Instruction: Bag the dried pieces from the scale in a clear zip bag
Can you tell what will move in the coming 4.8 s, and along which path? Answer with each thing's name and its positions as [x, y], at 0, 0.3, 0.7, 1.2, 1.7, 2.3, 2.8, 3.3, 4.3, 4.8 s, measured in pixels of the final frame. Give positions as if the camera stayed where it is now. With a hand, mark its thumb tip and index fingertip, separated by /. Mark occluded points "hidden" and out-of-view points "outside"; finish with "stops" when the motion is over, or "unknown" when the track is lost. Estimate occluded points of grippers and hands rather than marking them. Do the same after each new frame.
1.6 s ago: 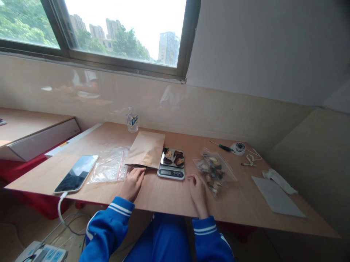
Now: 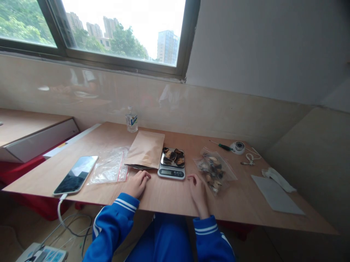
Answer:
clear zip bag with red seal: hidden hidden hidden [108, 167] [110, 164] [145, 162] [164, 160] [162, 163] [165, 168] [162, 171]
left hand: [147, 176]/[150, 179] [146, 176]/[149, 178] [128, 167]/[126, 163] [124, 165]/[121, 163] [121, 166]/[120, 164] [148, 173]/[148, 171] [164, 179]/[170, 174] [164, 179]/[166, 176] [155, 170]/[153, 179] [151, 168]/[150, 179]
right hand: [192, 178]/[188, 178] [192, 178]/[188, 178] [192, 178]/[188, 178] [192, 179]/[188, 179] [191, 179]/[188, 180] [165, 181]/[165, 174] [169, 175]/[169, 169] [166, 179]/[167, 177] [180, 159]/[178, 160] [174, 161]/[177, 154]

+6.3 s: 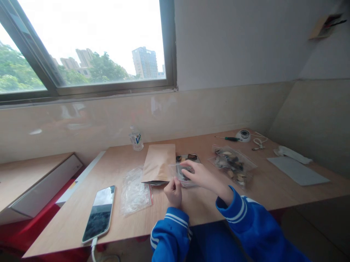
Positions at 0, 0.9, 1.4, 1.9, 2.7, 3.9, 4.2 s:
right hand: [183, 171]/[180, 166] [181, 172]/[181, 167] [189, 166]/[187, 166] [193, 166]/[191, 165] [184, 169]/[179, 167] [182, 160]/[182, 159] [188, 151]/[188, 152]

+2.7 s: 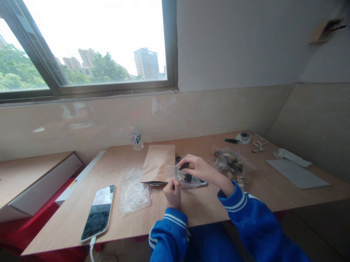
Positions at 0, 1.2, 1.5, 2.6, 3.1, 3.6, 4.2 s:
clear zip bag with red seal: [185, 177] [185, 175] [185, 175] [186, 175] [195, 183] [198, 188] [198, 189]
bunch of dark dried peel pieces: [187, 177] [185, 177] [185, 176] [184, 175] [196, 186] [198, 189] [198, 191]
left hand: [174, 179]/[178, 188] [176, 179]/[179, 188] [176, 179]/[179, 189] [175, 180]/[179, 189] [171, 174]/[175, 172] [190, 179]/[193, 180] [189, 181]/[191, 186]
right hand: [183, 169]/[178, 167] [182, 161]/[181, 159] [187, 152]/[188, 153] [189, 185]/[188, 169] [210, 173]/[203, 171] [206, 178]/[199, 177] [207, 179]/[202, 181]

